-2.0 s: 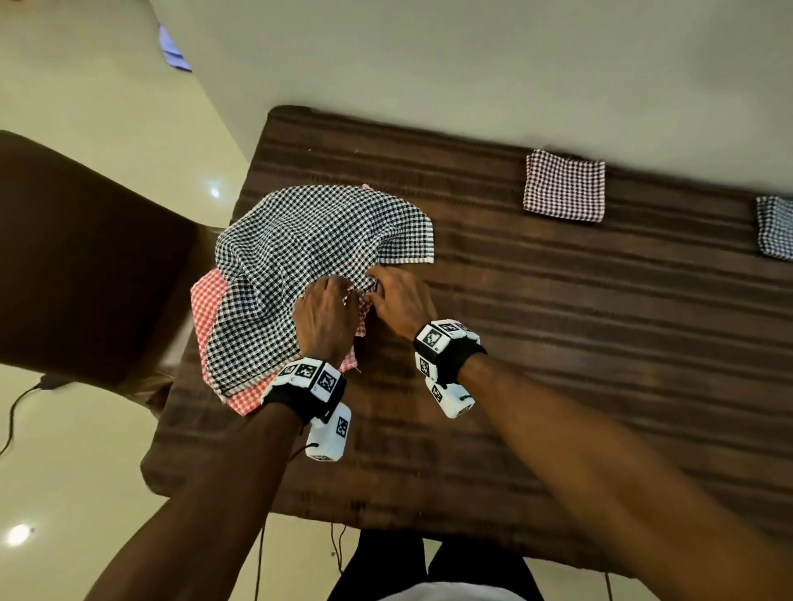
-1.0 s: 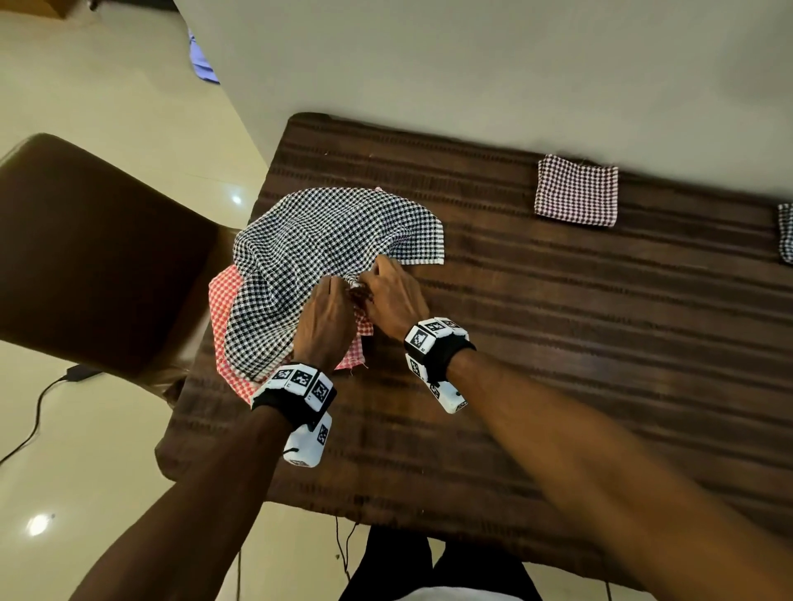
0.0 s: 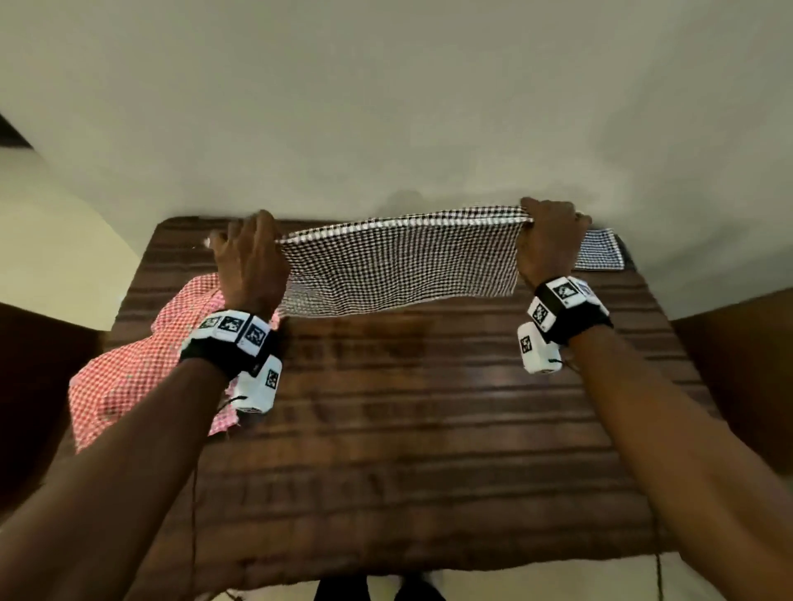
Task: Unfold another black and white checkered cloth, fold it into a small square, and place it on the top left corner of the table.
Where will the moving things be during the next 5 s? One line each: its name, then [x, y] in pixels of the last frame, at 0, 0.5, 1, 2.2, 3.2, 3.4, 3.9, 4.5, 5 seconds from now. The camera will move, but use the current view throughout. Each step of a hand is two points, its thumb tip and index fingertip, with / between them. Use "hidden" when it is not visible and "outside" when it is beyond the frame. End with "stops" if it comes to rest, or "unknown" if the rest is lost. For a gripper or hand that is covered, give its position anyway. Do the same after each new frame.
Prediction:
black and white checkered cloth: [399, 263] [445, 382] [441, 392] [441, 392] [397, 392] [388, 391] [385, 390] [377, 391] [377, 391]
left hand: [269, 263]/[270, 251] [350, 445]/[351, 439] [393, 377]/[396, 364] [356, 423]/[333, 399] [365, 347]/[358, 348] [340, 346]/[333, 345] [335, 342]/[328, 342] [360, 362]/[347, 340] [361, 387]/[348, 361]
right hand: [526, 231]/[523, 207] [577, 465]/[554, 439] [455, 389]/[460, 364] [566, 429]/[592, 421] [361, 445]/[366, 432] [336, 440]/[344, 428] [316, 443]/[332, 429] [369, 356]/[378, 333] [373, 403]/[393, 376]

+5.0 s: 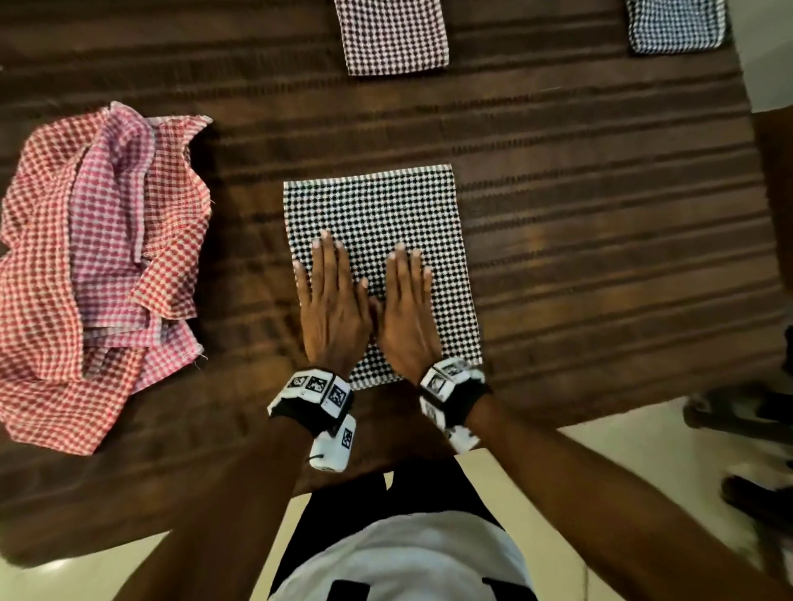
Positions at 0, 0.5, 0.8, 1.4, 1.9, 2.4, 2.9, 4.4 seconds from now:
black and white checkered cloth: [378, 273] [378, 273] [382, 276] [395, 335] [384, 301] [384, 298] [387, 296] [339, 313]
left hand: [358, 282]/[334, 248] [358, 346]/[327, 311] [403, 388]/[377, 344] [365, 422]/[355, 396] [312, 281]/[296, 279] [307, 270]/[290, 273] [355, 293]/[345, 269] [296, 251]/[304, 254]
right hand: [377, 298]/[398, 259] [456, 331]/[486, 304] [461, 342]/[481, 304] [489, 393]/[490, 384] [461, 254]/[456, 254] [458, 247]/[451, 241] [363, 299]/[361, 263] [338, 305]/[360, 260]

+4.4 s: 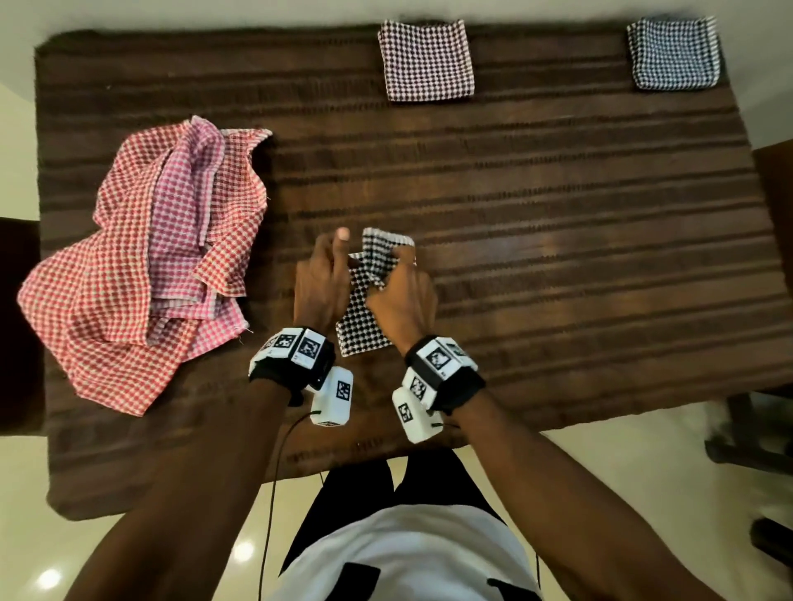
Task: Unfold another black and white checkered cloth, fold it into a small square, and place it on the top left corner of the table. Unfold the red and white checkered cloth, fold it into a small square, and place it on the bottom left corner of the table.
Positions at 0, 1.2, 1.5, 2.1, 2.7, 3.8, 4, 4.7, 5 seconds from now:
black and white checkered cloth: [374, 291] [366, 300] [373, 312] [283, 177] [107, 69] [115, 81] stops
red and white checkered cloth: [109, 285] [109, 285] [109, 285] [109, 285] [109, 285] [130, 272] [118, 273] [94, 167] [155, 94]
left hand: [341, 235]/[344, 243] [353, 277]/[322, 258] [365, 287]/[348, 267] [266, 218]/[274, 217] [36, 61]/[27, 59] [152, 205]/[141, 179] [151, 229]/[134, 190] outside outside
right hand: [373, 286]/[393, 249] [365, 302]/[400, 263] [370, 278]/[363, 262] [308, 142]/[299, 141] [144, 68]/[161, 84] [166, 189]/[157, 176] [157, 195]/[148, 189] [229, 80]/[215, 75] outside

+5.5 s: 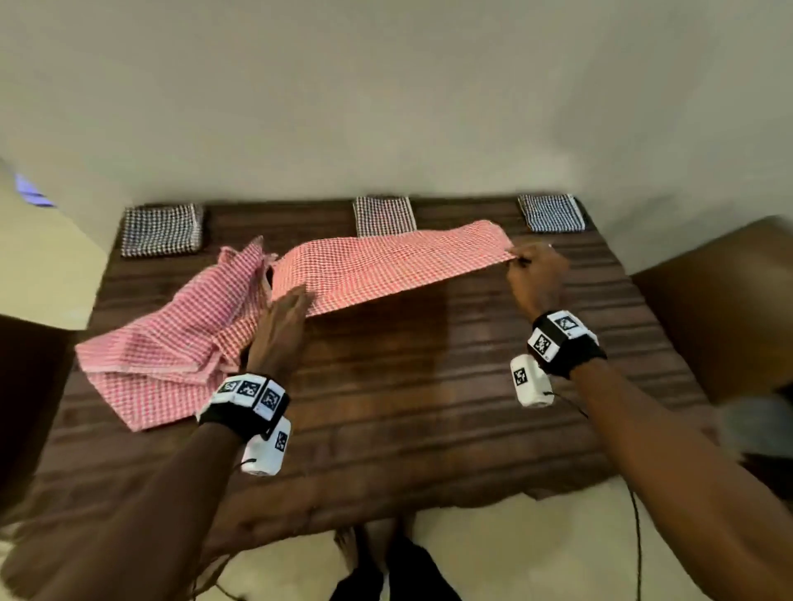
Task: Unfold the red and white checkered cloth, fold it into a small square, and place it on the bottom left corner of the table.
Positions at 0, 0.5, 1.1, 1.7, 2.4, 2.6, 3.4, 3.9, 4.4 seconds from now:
red and white checkered cloth: [394, 263] [409, 352] [406, 355] [406, 355] [406, 354] [401, 346] [362, 354] [355, 353] [354, 354]
left hand: [298, 334]/[309, 302] [311, 416]/[321, 385] [365, 320]/[352, 301] [385, 368]/[371, 347] [397, 359]/[385, 344] [414, 344]/[406, 347] [312, 312]/[305, 314] [296, 313]/[290, 319] [335, 323]/[330, 306]
right hand: [515, 267]/[509, 253] [537, 400]/[537, 404] [423, 312]/[432, 294] [433, 367]/[446, 344] [523, 371]/[536, 381] [491, 354]/[495, 358] [309, 394]/[318, 387] [294, 395]/[308, 388] [344, 327]/[352, 307]

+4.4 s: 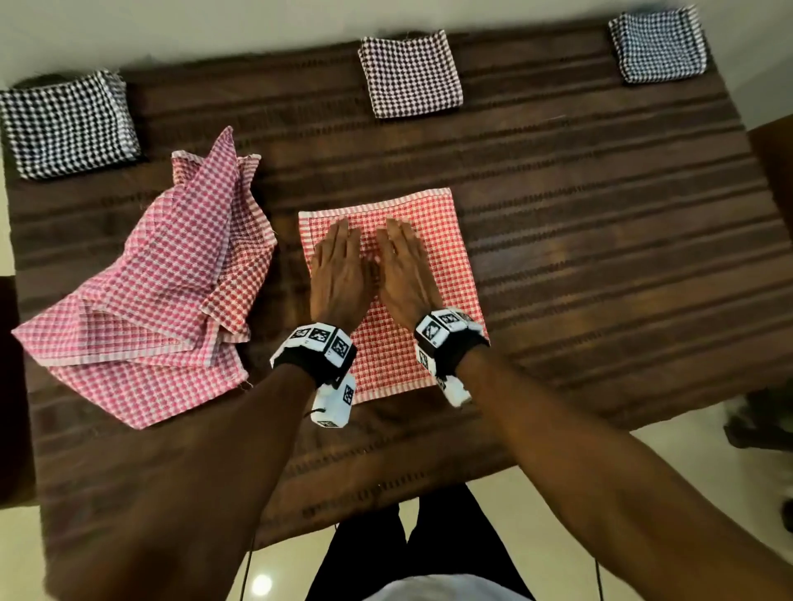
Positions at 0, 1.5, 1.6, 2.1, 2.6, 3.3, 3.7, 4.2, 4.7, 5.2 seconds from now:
red and white checkered cloth: [389, 295] [389, 295] [394, 291] [409, 355] [403, 327] [398, 324] [398, 324] [403, 323] [368, 342] [354, 343]
left hand: [363, 257]/[350, 230] [427, 399]/[400, 350] [390, 391]/[384, 353] [377, 428]/[377, 401] [333, 311]/[314, 320] [363, 324]/[350, 309] [375, 334]/[352, 300] [403, 349]/[393, 326] [348, 274]/[336, 273] [327, 305]/[325, 296]
right hand: [376, 261]/[382, 228] [471, 349]/[479, 307] [480, 342]/[473, 319] [506, 386]/[502, 383] [472, 283]/[462, 266] [406, 318]/[402, 290] [445, 290]/[456, 255] [460, 306]/[474, 304] [353, 358]/[355, 334] [323, 336]/[370, 294]

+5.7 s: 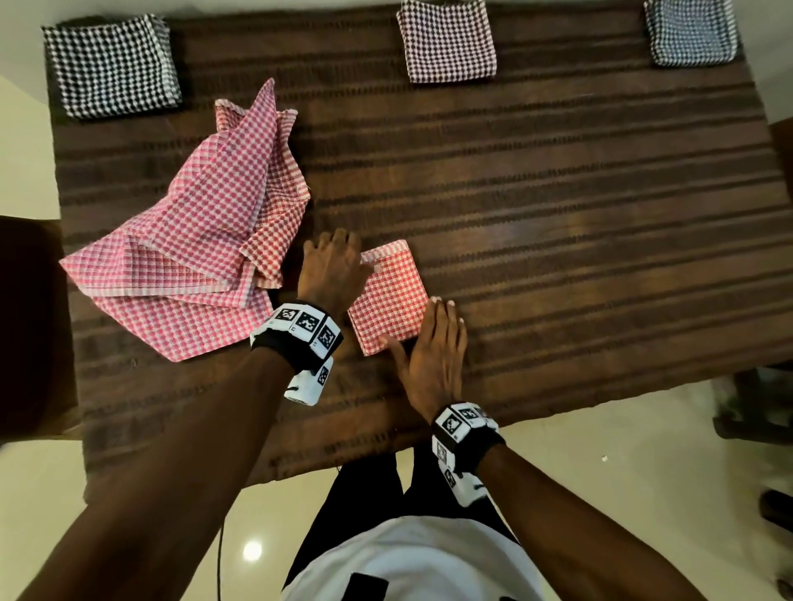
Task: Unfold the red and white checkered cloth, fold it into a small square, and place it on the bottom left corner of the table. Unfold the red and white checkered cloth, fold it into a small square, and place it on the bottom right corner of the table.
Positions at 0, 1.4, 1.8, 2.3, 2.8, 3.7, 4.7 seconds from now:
red and white checkered cloth: [387, 297] [172, 434] [164, 441] stops
pink and white checkered cloth: [196, 229] [196, 229] [196, 232] [185, 234] [230, 196] [485, 165] [491, 233]
left hand: [371, 263]/[353, 242] [109, 429]/[77, 424] [216, 276]/[179, 277] [184, 248]/[189, 233] [124, 242]/[100, 227] [379, 283]/[389, 240] [439, 209]/[424, 187]
right hand: [388, 333]/[432, 303] [211, 366]/[220, 355] [251, 263]/[243, 237] [222, 246]/[170, 215] [347, 172]/[339, 165] [708, 179]/[704, 168] [448, 208]/[449, 176]

